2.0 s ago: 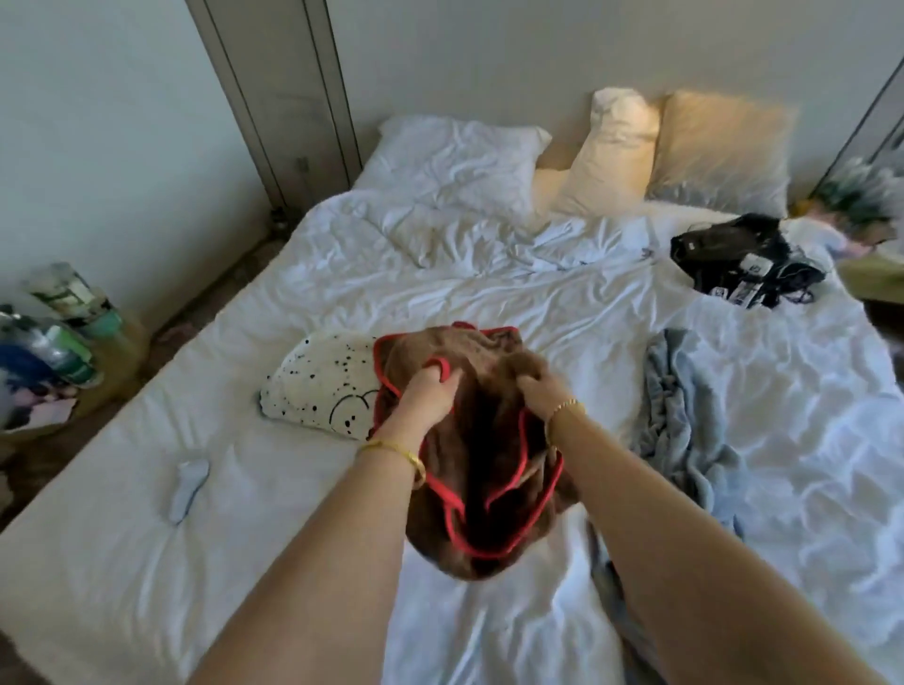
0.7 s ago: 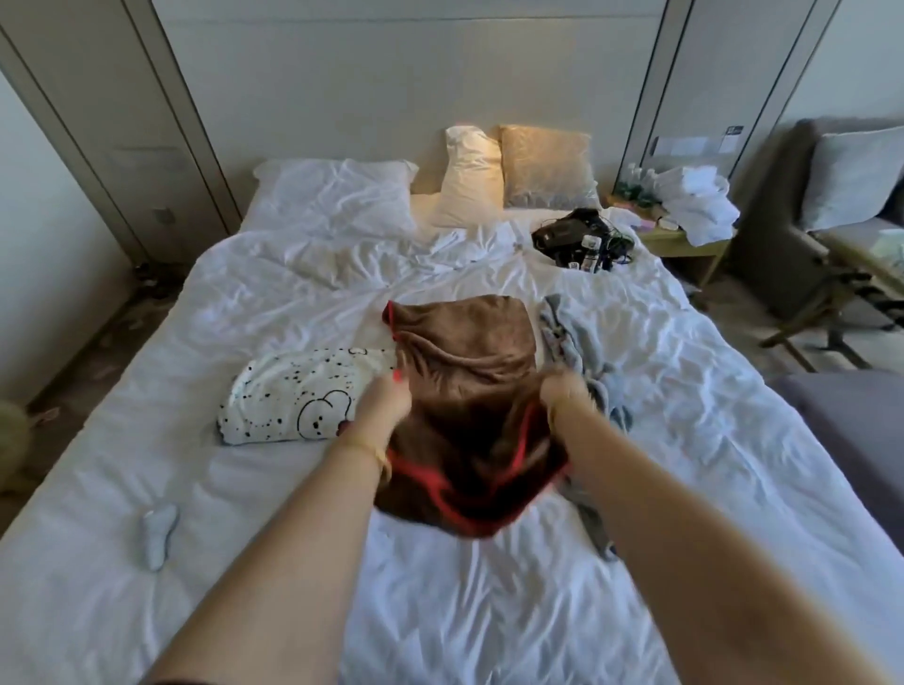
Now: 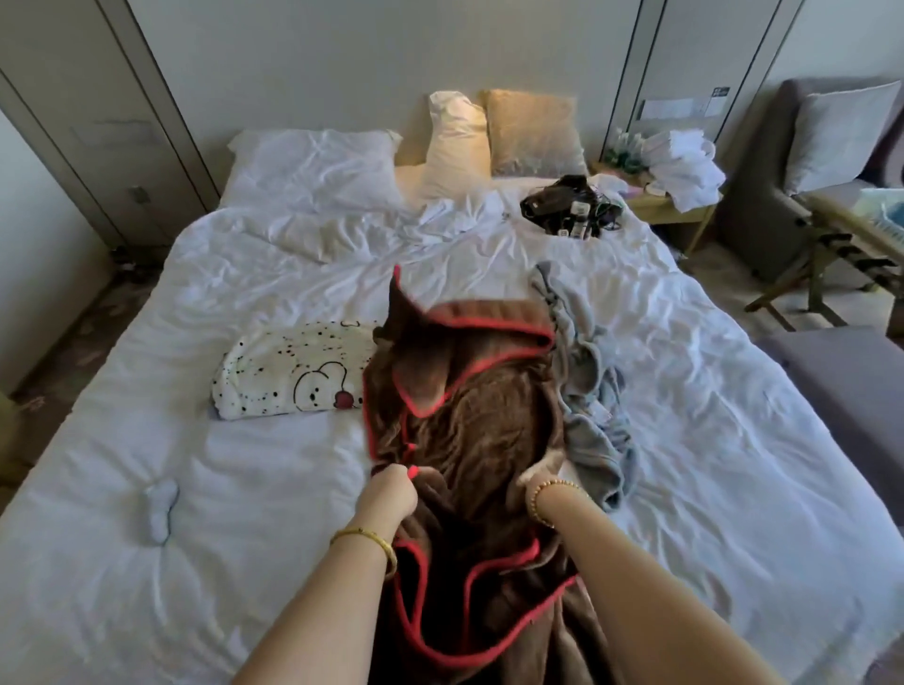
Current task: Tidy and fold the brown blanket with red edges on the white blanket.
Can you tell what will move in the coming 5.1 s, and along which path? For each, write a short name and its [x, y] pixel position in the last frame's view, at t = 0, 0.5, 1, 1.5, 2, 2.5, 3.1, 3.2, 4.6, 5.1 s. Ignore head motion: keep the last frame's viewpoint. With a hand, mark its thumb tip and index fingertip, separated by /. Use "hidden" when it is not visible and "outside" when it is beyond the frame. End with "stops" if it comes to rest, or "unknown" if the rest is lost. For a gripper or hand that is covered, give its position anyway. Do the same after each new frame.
brown blanket with red edges: [473, 473] [468, 415] [473, 153] [470, 35] [457, 382] [488, 515] outside outside outside outside
left hand: [397, 483]/[397, 482] [408, 416]/[399, 414] outside outside [342, 385]/[357, 372] [368, 614]/[347, 573] outside outside outside outside

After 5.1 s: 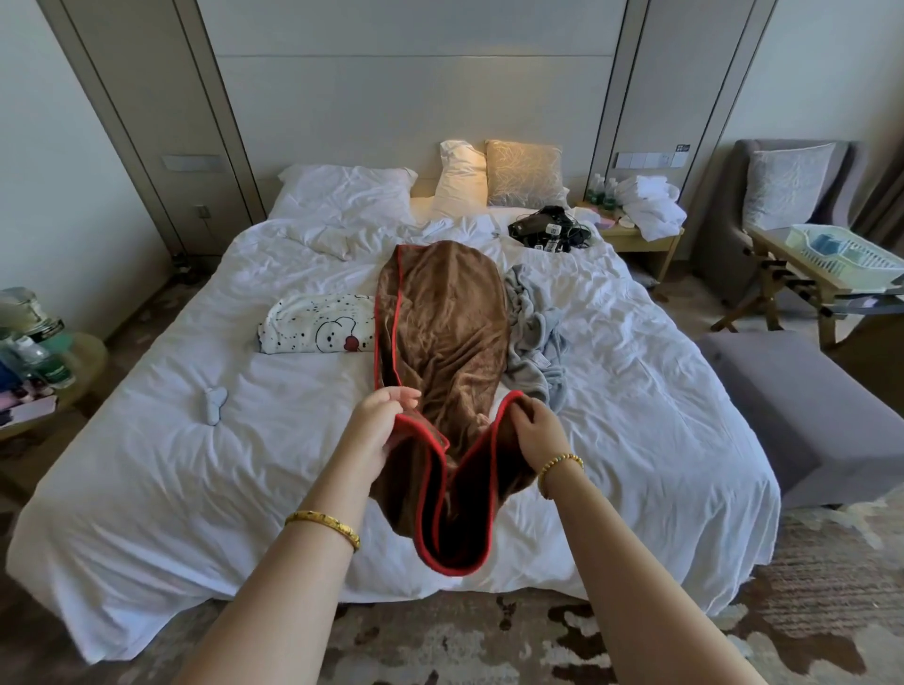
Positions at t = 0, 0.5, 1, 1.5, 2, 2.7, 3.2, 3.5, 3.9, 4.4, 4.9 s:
brown blanket with red edges: [446, 388] [434, 336] [430, 290] [444, 291] [445, 315] [444, 327] [444, 355] [445, 326] [443, 347] [461, 349] [458, 334]
left hand: [395, 416]/[419, 397] [396, 307]/[399, 315] [394, 221]/[396, 225] [403, 266]/[401, 273] [404, 303]/[402, 309] [416, 315]/[415, 320] [417, 358]/[415, 366] [405, 282]/[409, 288] [413, 322]/[413, 327] [448, 331]/[451, 331] [445, 321]/[445, 319]
right hand: [509, 404]/[506, 398] [505, 299]/[502, 306] [485, 222]/[486, 226] [491, 265]/[494, 272] [478, 312]/[480, 316] [471, 320]/[474, 326] [477, 349]/[483, 348] [474, 276]/[473, 279] [474, 318]/[472, 317] [497, 315]/[500, 320] [485, 296]/[485, 299]

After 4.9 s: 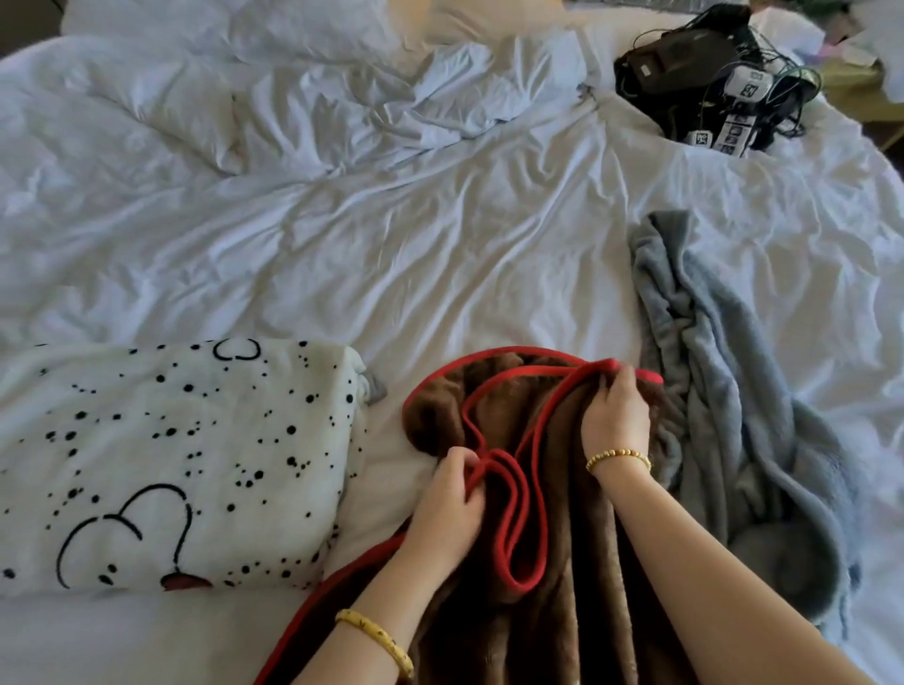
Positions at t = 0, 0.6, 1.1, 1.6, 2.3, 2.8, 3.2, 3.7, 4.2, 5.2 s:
brown blanket with red edges: [525, 537] [509, 537] outside outside [467, 605] outside outside outside outside outside
left hand: [483, 476]/[484, 461] [434, 408]/[434, 416] [410, 517]/[461, 483] [365, 628]/[373, 608] [359, 544]/[379, 531] outside outside outside outside outside
right hand: [608, 377]/[603, 380] [585, 425]/[571, 409] [441, 489]/[399, 445] [476, 583]/[450, 546] [392, 452]/[413, 404] [503, 559]/[449, 556] outside outside outside/[630, 680] outside

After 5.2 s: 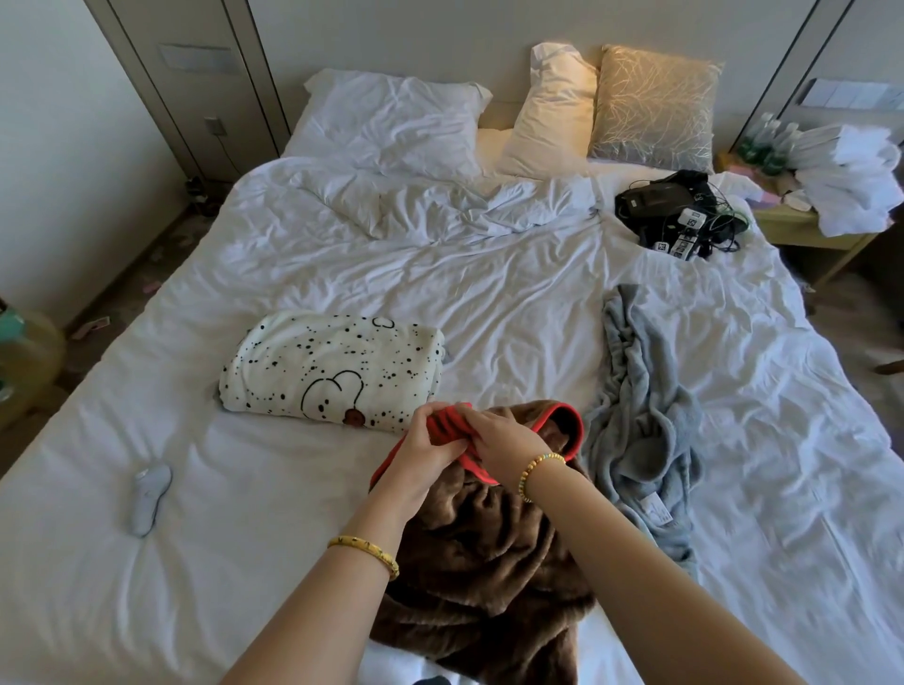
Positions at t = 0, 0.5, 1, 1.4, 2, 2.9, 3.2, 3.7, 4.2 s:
brown blanket with red edges: [487, 551] [487, 557] [490, 554] [486, 557] [485, 551] [484, 550] [489, 531] [498, 494] [476, 464]
left hand: [469, 439]/[458, 408] [465, 436]/[455, 405] [464, 412]/[455, 397] [449, 413]/[454, 396] [470, 418]/[453, 387] [467, 416]/[464, 395] [434, 392]/[419, 381] [413, 387]/[398, 382] [386, 408]/[371, 404]
right hand: [463, 441]/[456, 405] [464, 450]/[449, 412] [487, 418]/[472, 387] [461, 441]/[462, 394] [476, 414]/[452, 386] [476, 414]/[479, 410] [490, 424]/[492, 407] [540, 444]/[534, 430] [499, 426]/[479, 419]

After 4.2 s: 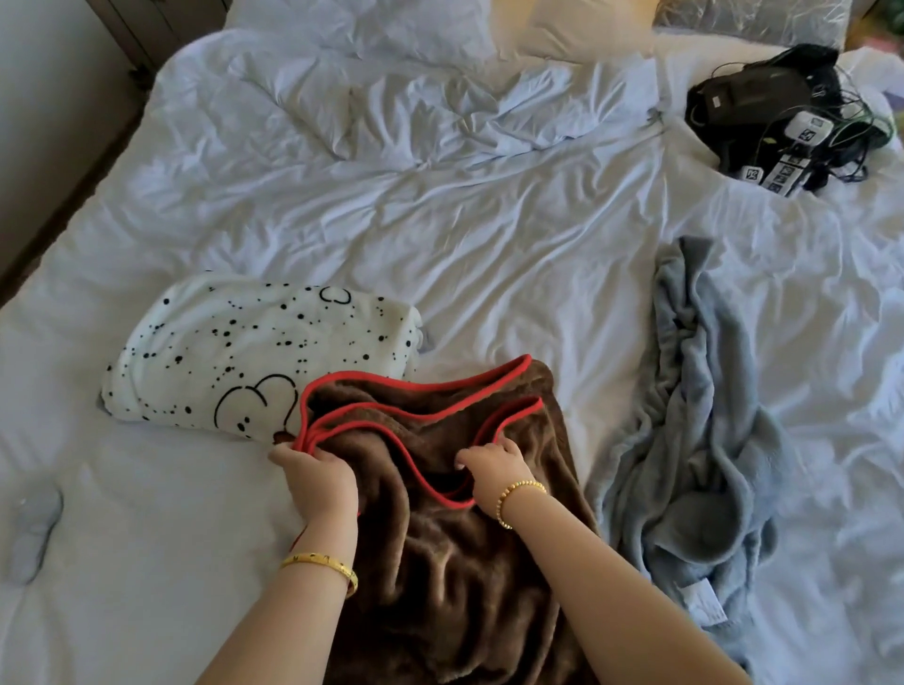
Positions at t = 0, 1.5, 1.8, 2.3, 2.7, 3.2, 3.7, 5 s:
brown blanket with red edges: [445, 537] [460, 522] [464, 538] [460, 604] [428, 616] outside outside outside
left hand: [311, 456]/[292, 445] [342, 446]/[331, 432] [354, 445]/[343, 434] [387, 488]/[377, 490] [298, 374]/[308, 339] unknown
right hand: [484, 471]/[458, 453] [550, 421]/[541, 401] [542, 430]/[540, 424] [524, 504]/[522, 494] [568, 410]/[567, 375] unknown

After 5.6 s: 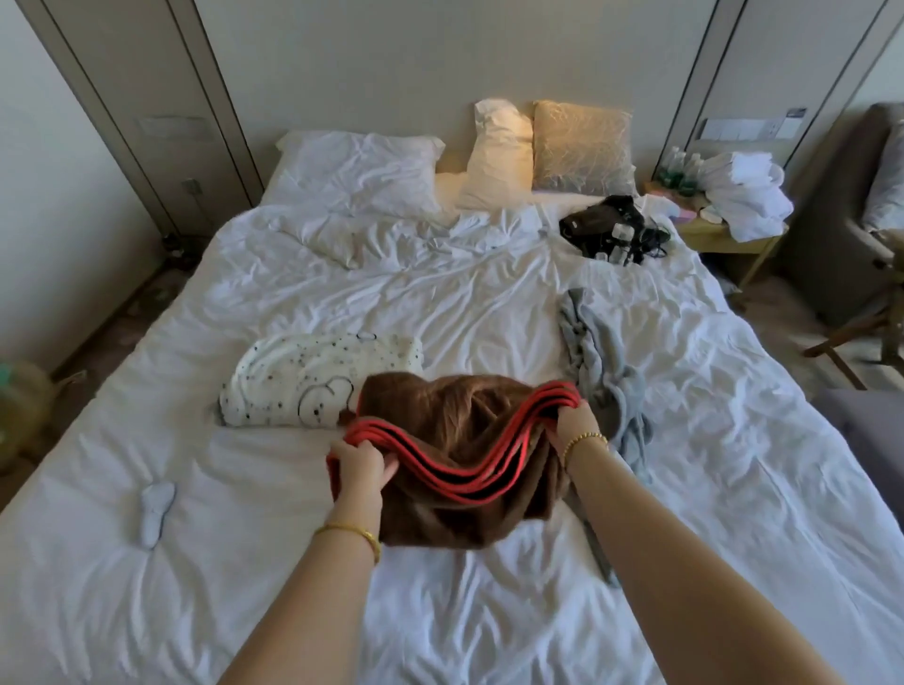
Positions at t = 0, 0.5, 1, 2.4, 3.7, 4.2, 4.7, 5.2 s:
brown blanket with red edges: [455, 459] [469, 148] [498, 189] [508, 492] [494, 404] [488, 418] stops
right hand: [550, 414]/[549, 405] outside [714, 124]/[712, 90] [679, 506]/[668, 487] [541, 346]/[540, 345] [528, 381]/[536, 372] [579, 436]/[591, 445] [612, 456]/[608, 458]

